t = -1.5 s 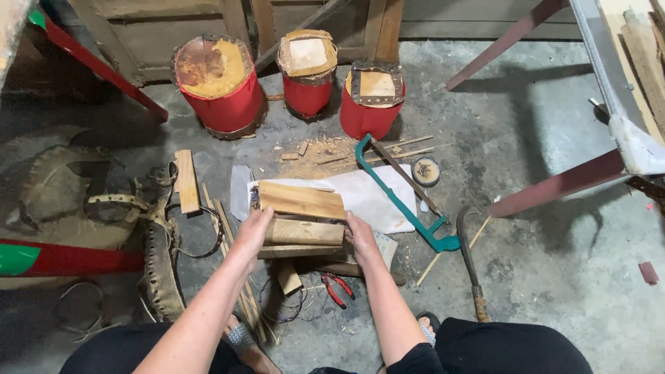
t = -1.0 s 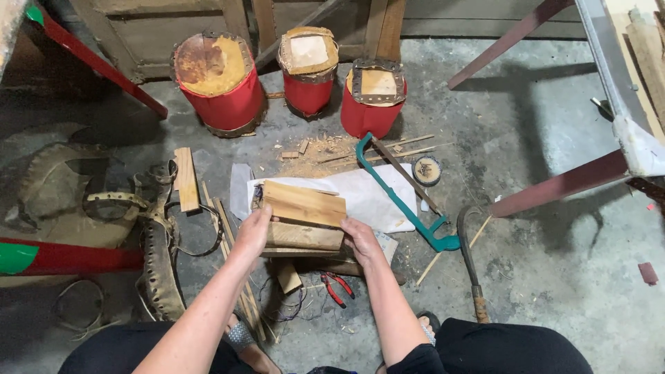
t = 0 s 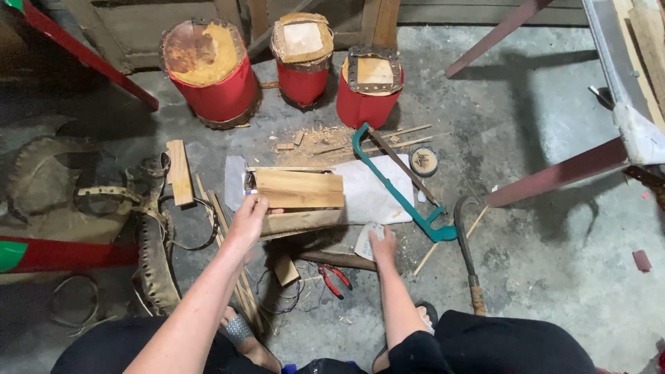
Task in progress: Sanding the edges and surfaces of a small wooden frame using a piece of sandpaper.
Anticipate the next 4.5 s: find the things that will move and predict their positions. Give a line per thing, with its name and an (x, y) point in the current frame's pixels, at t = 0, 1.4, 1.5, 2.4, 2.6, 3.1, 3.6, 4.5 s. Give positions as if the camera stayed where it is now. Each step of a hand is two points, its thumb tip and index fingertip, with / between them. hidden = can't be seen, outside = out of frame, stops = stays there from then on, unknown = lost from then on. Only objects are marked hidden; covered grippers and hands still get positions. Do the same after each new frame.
slatted wooden drum frame: (297, 202) (293, 208) (294, 209) (296, 211) (298, 210) (301, 209) (295, 214) (304, 227)
piece of sandpaper: (368, 240) (310, 196) (311, 196) (312, 196) (328, 190) (304, 192) (342, 194) (328, 203)
left hand: (266, 202)/(271, 204) (291, 216)/(290, 206) (289, 220)/(290, 210) (285, 225)/(284, 208) (284, 231)/(288, 217) (288, 228)/(285, 215) (272, 213)/(259, 210) (294, 240)/(292, 221)
right hand: (369, 227)/(385, 223) (304, 222)/(314, 203) (304, 225)/(309, 196) (313, 221)/(294, 207) (333, 215)/(315, 198) (317, 224)/(291, 204) (340, 223)/(329, 196) (329, 229)/(311, 209)

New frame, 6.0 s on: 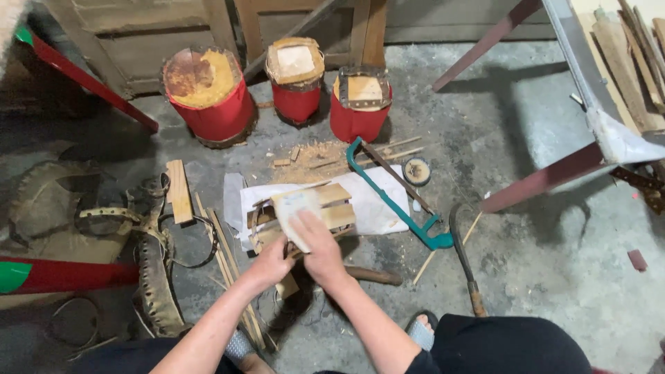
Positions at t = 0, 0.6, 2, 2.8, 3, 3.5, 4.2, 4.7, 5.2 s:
slatted wooden drum frame: (301, 220) (302, 223) (301, 225) (303, 222) (303, 227) (300, 243) (300, 240) (301, 242) (302, 232)
piece of sandpaper: (296, 210) (341, 203) (329, 202) (342, 206) (337, 209) (328, 215) (340, 211) (345, 207) (356, 199)
left hand: (296, 261)/(300, 231) (288, 264)/(301, 237) (290, 270)/(296, 257) (290, 260)/(287, 237) (287, 242)/(275, 229) (289, 243)/(287, 235) (292, 243)/(290, 235) (286, 229)/(288, 234) (281, 229)/(272, 226)
right hand: (314, 241)/(290, 222) (345, 232)/(331, 208) (331, 227)/(318, 211) (342, 235)/(331, 207) (334, 231)/(325, 210) (320, 224)/(326, 213) (341, 239)/(328, 212) (344, 232)/(335, 209) (354, 218)/(348, 199)

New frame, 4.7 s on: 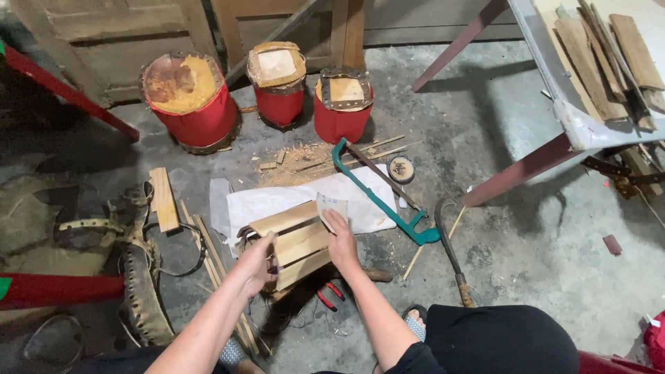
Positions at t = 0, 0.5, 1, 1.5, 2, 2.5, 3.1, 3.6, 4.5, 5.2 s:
slatted wooden drum frame: (291, 245) (291, 235) (285, 230) (283, 236) (286, 235) (282, 223) (282, 226) (281, 229) (280, 233) (282, 240)
piece of sandpaper: (332, 209) (343, 200) (295, 217) (328, 211) (331, 211) (343, 202) (290, 220) (295, 213) (303, 216) (290, 226)
left hand: (275, 233)/(277, 238) (270, 234)/(261, 232) (265, 229)/(259, 233) (264, 230)/(263, 236) (268, 224)/(266, 235) (271, 234)/(269, 231) (283, 243)/(283, 245) (283, 244)/(283, 247) (271, 240)/(258, 223) (272, 233)/(264, 227)
right hand: (333, 234)/(323, 211) (342, 218)/(335, 200) (302, 240)/(276, 227) (331, 240)/(315, 214) (331, 234)/(321, 213) (343, 219)/(336, 202) (299, 244)/(273, 229) (303, 234)/(277, 222) (308, 238)/(291, 221) (296, 250)/(273, 234)

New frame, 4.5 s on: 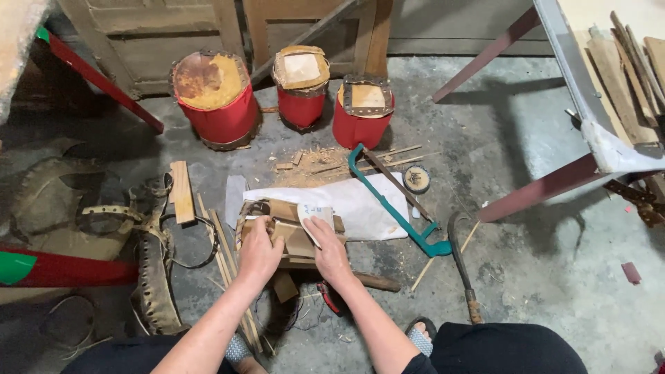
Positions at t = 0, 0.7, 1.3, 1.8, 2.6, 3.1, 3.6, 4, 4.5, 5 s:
piece of sandpaper: (316, 218) (303, 227) (335, 224) (354, 212) (339, 213) (324, 215) (321, 213) (316, 217) (356, 202) (316, 208)
left hand: (283, 239)/(272, 221) (285, 232)/(277, 225) (283, 237)/(282, 234) (293, 232)/(284, 231) (307, 249)/(304, 242) (301, 248)/(298, 238) (297, 247)/(288, 241) (281, 214)/(275, 219) (290, 229)/(290, 225) (295, 232)/(294, 219)
right hand: (319, 240)/(304, 222) (306, 251)/(285, 233) (334, 250)/(321, 225) (354, 235)/(342, 206) (336, 237)/(325, 212) (322, 238)/(307, 219) (323, 240)/(315, 215) (321, 244)/(309, 219) (356, 216)/(355, 201) (318, 242)/(300, 221)

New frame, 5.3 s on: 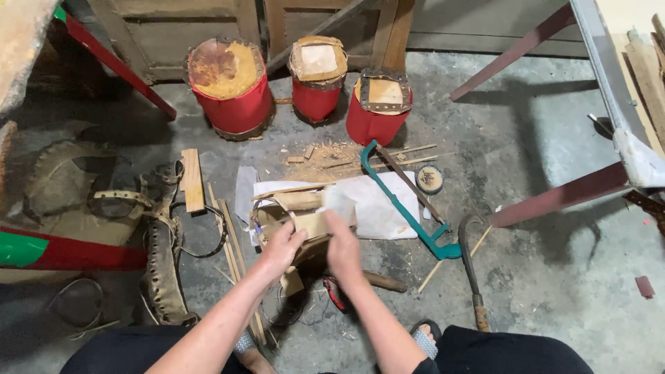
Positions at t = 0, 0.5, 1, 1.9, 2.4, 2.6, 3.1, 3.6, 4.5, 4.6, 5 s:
slatted wooden drum frame: (304, 218) (303, 221) (302, 216) (223, 224) (202, 223) (194, 225) (204, 232) (199, 226) (226, 231) (224, 231) (234, 237)
piece of sandpaper: (339, 206) (320, 208) (368, 210) (356, 260) stops
large red drum with round hide top: (231, 87) (231, 87) (231, 87) (231, 87) (228, 86) (229, 86) (236, 91) (269, 112) (288, 126) (286, 127) (286, 137)
left hand: (309, 235)/(307, 221) (304, 227)/(305, 217) (303, 218)/(304, 216) (197, 235)/(209, 219) (167, 246)/(182, 241) (166, 254)/(176, 246) (173, 262)/(189, 253) (172, 257)/(185, 243) (204, 262)/(213, 247) (203, 262)/(214, 247) (213, 264)/(221, 247)
right hand: (337, 235)/(324, 216) (324, 242)/(305, 223) (373, 237)/(365, 213) (353, 200)/(356, 186) (256, 114)/(252, 92) (244, 112)/(240, 84) (257, 132)/(258, 114) (300, 161)/(299, 143) (262, 108)/(250, 100) (259, 115)/(257, 106) (272, 152)/(266, 125)

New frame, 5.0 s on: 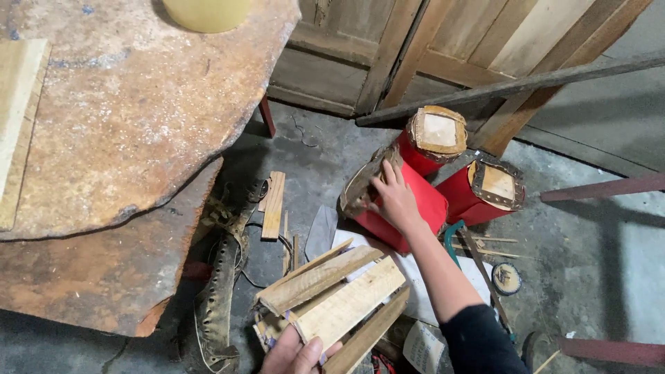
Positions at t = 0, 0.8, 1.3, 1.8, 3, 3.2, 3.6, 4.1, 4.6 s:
slatted wooden drum frame: (335, 308) (344, 325) (345, 323) (347, 328) (317, 301) (317, 302) (316, 309) (303, 300) (288, 297)
large red drum with round hide top: (395, 203) (409, 206) (411, 206) (407, 206) (390, 202) (389, 201) (381, 198) (357, 163) (328, 149)
left hand: (314, 338)/(313, 310) (332, 348)/(332, 312) (333, 349)/(336, 319) (338, 356)/(340, 318) (296, 325)/(301, 302) (297, 325)/(303, 305) (299, 329)/(302, 306) (281, 328)/(288, 305) (270, 328)/(270, 304)
right hand: (368, 208)/(373, 181) (416, 186)/(448, 170) (426, 186)/(447, 174) (420, 182)/(442, 159) (355, 183)/(382, 153) (409, 209)/(446, 193) (390, 228)/(400, 228) (358, 165)/(374, 161) (325, 176)/(315, 160)

